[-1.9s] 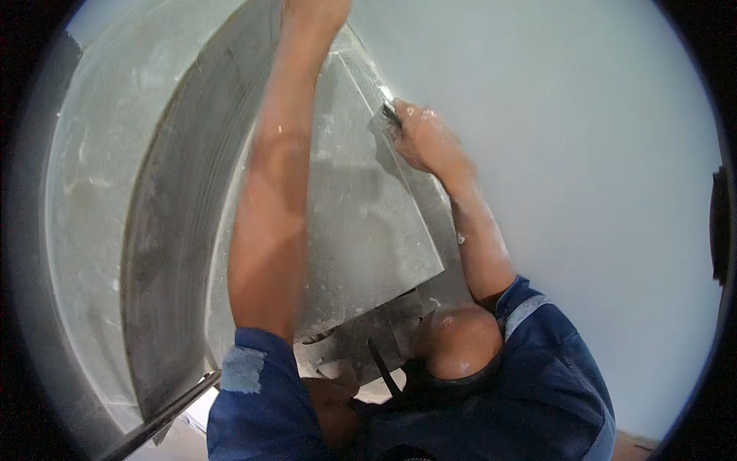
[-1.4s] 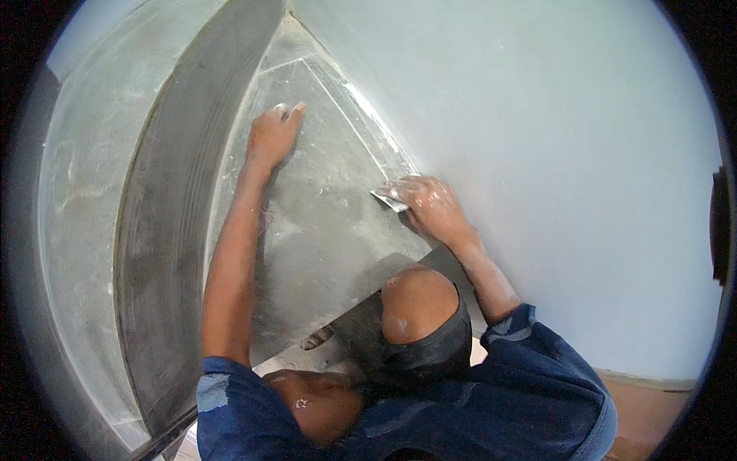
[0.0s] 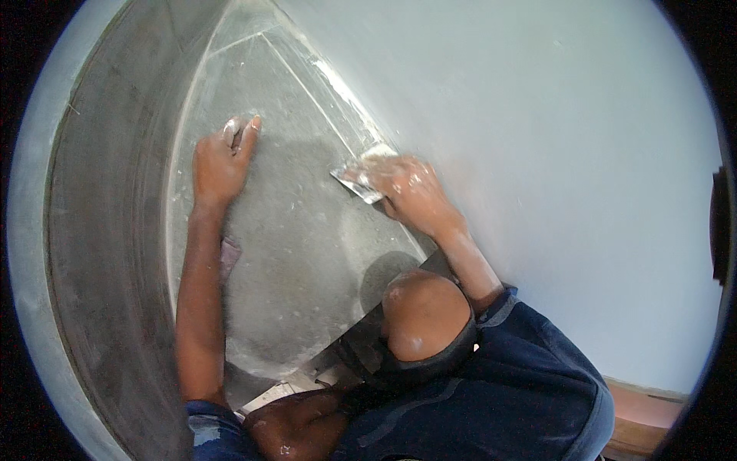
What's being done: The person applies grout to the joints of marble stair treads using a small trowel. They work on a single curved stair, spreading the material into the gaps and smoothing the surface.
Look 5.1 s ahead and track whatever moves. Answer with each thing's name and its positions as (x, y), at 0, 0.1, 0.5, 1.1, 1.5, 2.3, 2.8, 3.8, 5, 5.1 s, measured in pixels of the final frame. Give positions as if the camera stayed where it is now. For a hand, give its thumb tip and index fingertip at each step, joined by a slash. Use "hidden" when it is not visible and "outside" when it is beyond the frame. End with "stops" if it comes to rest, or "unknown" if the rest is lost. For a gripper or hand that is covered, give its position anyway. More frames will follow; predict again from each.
flat metal putty scraper: (365, 174) (369, 187) (360, 166) (359, 168) (367, 180) (361, 162) (410, 159) (336, 100) (336, 101) (326, 92)
right hand: (375, 187)/(348, 175) (383, 196)/(353, 183) (373, 181)/(345, 167) (375, 179)/(340, 165) (376, 185)/(346, 172) (374, 174)/(343, 159) (407, 167)/(410, 155) (341, 104)/(342, 95) (294, 83)/(298, 69) (287, 83)/(291, 72)

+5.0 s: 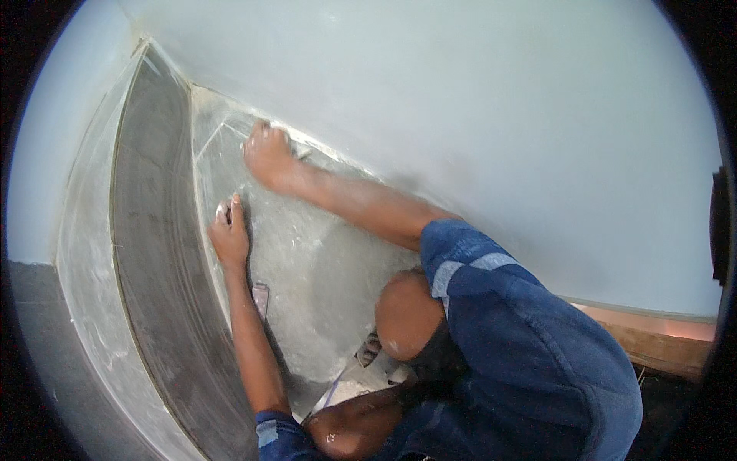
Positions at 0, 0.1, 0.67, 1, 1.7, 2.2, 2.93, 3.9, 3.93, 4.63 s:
flat metal putty scraper: (295, 150) (286, 146) (286, 142) (278, 140) (290, 151) (294, 144) (282, 141) (271, 135) (272, 140) (273, 144)
right hand: (255, 155)/(252, 143) (252, 156)/(252, 145) (244, 152)/(245, 144) (245, 158)/(244, 149) (252, 164)/(252, 155) (253, 151)/(251, 140) (245, 151)/(244, 138) (239, 147)/(236, 132) stops

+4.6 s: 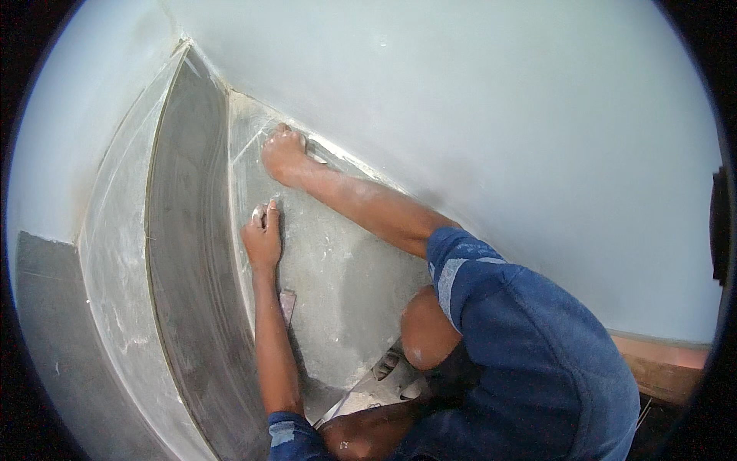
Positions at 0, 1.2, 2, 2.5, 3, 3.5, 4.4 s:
flat metal putty scraper: (311, 152) (321, 138) (279, 197) (291, 147) (292, 140) (296, 150) (292, 149)
left hand: (271, 202)/(268, 212) (276, 200)/(274, 211) (270, 188)/(261, 187) (297, 133)/(273, 128) (300, 130)/(270, 128) (301, 135)/(272, 133) (303, 135)/(270, 134)
right hand: (276, 153)/(278, 140) (279, 155)/(281, 145) (355, 211)/(345, 194) (400, 249)/(394, 236) (405, 254)/(397, 239) stops

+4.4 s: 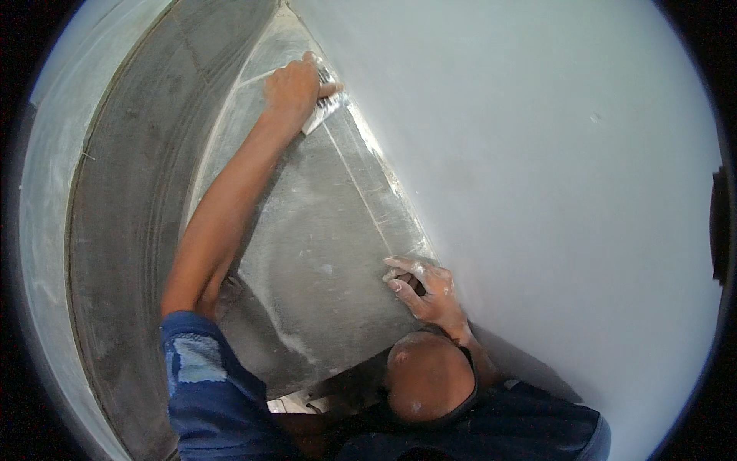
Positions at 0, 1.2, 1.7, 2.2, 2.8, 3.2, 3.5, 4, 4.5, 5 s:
flat metal putty scraper: (321, 98) (330, 106) (327, 108) (334, 110) (337, 113) (336, 117) (337, 118) (331, 107) (344, 120) (331, 115)
left hand: (343, 89)/(306, 67) (347, 100)/(316, 62) (348, 98)/(310, 77) (349, 99)/(314, 77) (352, 99)/(317, 79) (350, 95)/(314, 82) (349, 96)/(314, 78) (343, 85)/(309, 73) (355, 100)/(321, 79) (338, 93)/(305, 84)

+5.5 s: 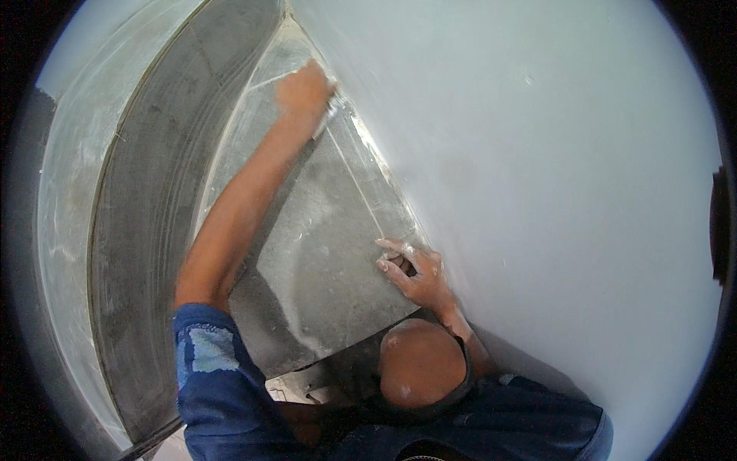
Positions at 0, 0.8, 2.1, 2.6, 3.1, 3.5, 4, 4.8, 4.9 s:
flat metal putty scraper: (328, 107) (338, 117) (338, 121) (335, 126) (343, 147) (322, 119) (317, 155) (357, 143) (351, 144)
left hand: (341, 89)/(311, 80) (350, 97)/(319, 82) (346, 101)/(316, 95) (346, 104)/(313, 93) (346, 115)/(315, 106) (348, 105)/(315, 101) (311, 131)/(286, 134) (341, 126)/(319, 129) (339, 121)/(317, 124)

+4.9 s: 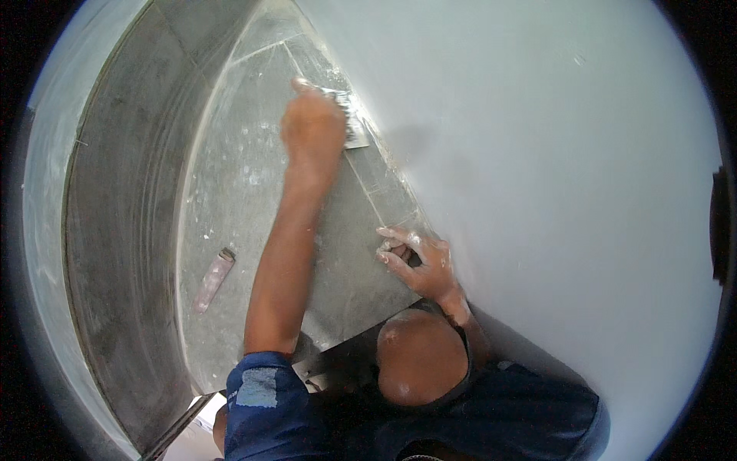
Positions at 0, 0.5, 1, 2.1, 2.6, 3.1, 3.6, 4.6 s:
flat metal putty scraper: (344, 119) (326, 108) (332, 107) (315, 95) (309, 91) (316, 91) (310, 95) (320, 105)
left hand: (331, 94)/(306, 98) (318, 92)/(290, 84) (324, 76)/(299, 56) (326, 71)/(310, 46) (321, 61)/(306, 40) (329, 66)/(316, 44) (323, 67)/(310, 42) (317, 75)/(307, 51)

